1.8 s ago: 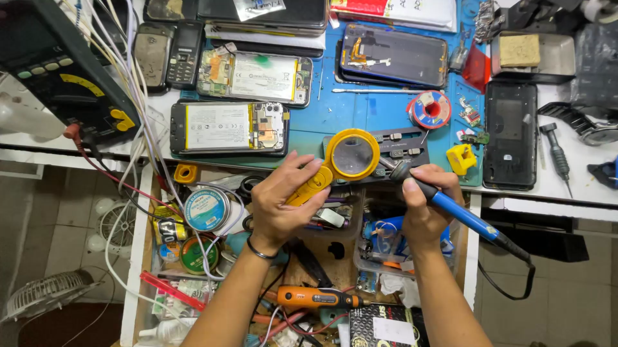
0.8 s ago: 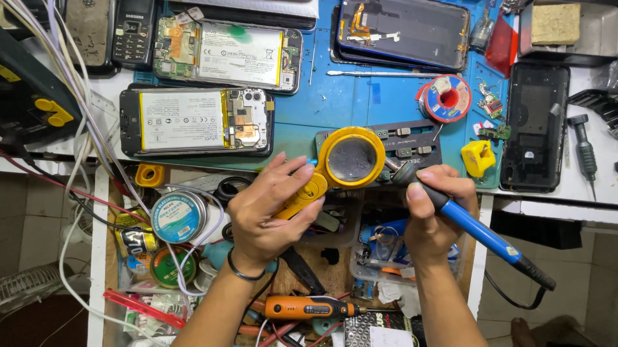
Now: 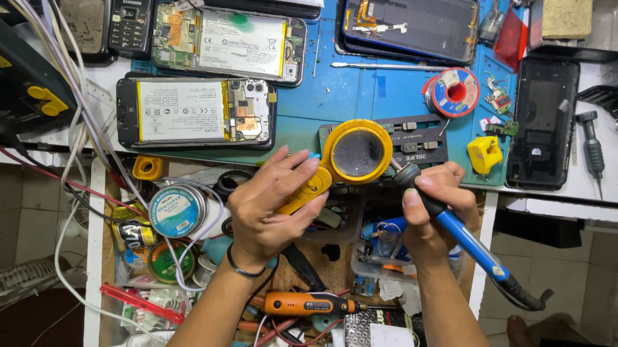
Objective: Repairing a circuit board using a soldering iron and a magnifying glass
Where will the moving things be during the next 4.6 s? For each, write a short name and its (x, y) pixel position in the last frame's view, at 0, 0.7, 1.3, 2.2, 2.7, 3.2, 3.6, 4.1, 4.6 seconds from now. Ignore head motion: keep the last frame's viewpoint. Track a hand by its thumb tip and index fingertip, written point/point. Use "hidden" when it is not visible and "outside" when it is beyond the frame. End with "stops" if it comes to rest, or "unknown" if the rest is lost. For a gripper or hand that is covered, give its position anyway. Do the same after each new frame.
blue-handled soldering iron: (454, 227) (445, 234) stops
right hand: (407, 189)/(420, 186) (394, 190)/(405, 187) stops

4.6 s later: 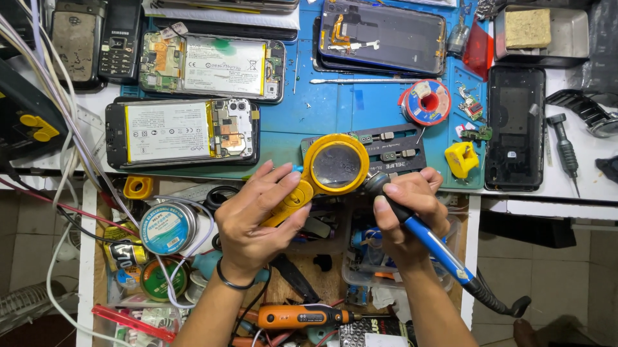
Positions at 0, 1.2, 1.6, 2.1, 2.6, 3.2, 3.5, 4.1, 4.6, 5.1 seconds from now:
blue-handled soldering iron: (425, 236) (428, 232) (430, 233) (429, 231) (425, 236) (427, 238) (440, 236) (435, 233) stops
right hand: (374, 195)/(384, 191) (378, 194)/(387, 189) (379, 195)/(389, 189) (379, 194)/(391, 189) (374, 195)/(386, 191) (376, 195)/(388, 194) (390, 193)/(401, 193) (390, 195)/(402, 190) (382, 195)/(394, 192) (383, 194)/(394, 191)

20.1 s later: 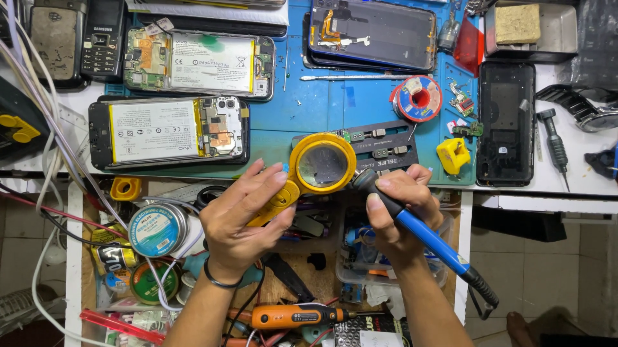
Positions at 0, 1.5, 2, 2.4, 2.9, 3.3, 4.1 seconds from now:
yellow folding magnifying glass: (298, 178) (299, 179) (299, 178) (298, 178) (299, 179) (299, 179) (278, 168)
left hand: (295, 200)/(285, 180) (296, 199)/(286, 181) (295, 198)/(285, 180) (295, 198)/(285, 180) (294, 199)/(285, 181) (295, 199)/(286, 181) (277, 193)/(258, 168)
right hand: (369, 196)/(377, 187) (369, 194)/(377, 187) (370, 192)/(378, 185) (370, 191)/(378, 184) (373, 193)/(380, 184) (377, 193)/(386, 185) (384, 185)/(399, 185)

